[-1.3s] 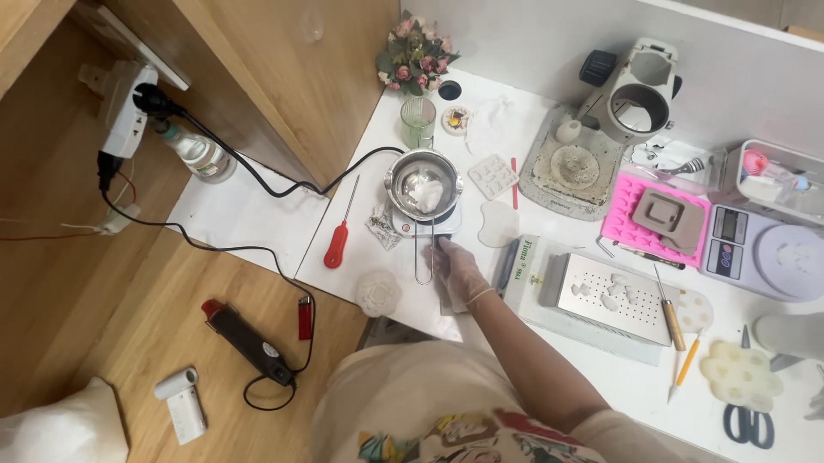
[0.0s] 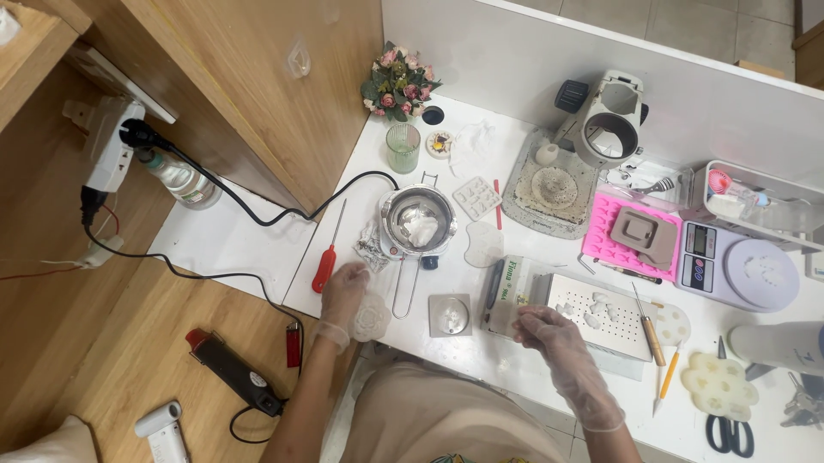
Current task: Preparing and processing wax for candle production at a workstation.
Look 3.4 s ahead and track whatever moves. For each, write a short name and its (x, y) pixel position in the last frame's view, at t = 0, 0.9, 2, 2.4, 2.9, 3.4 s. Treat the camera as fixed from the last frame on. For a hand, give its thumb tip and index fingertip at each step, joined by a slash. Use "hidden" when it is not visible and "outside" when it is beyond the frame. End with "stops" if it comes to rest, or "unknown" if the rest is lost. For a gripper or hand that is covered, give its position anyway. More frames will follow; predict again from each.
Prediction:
small clear bag of metal wick tabs: (369, 248) (349, 235) hidden hidden hidden hidden
left hand: (367, 272)/(368, 268) (352, 251)/(352, 248) (356, 276)/(361, 271) (382, 256)/(391, 259) stops
right hand: (527, 315)/(517, 314) (476, 324)/(472, 321) (466, 279)/(472, 270) (455, 268)/(458, 268) (451, 268)/(456, 264) (445, 264)/(451, 263)

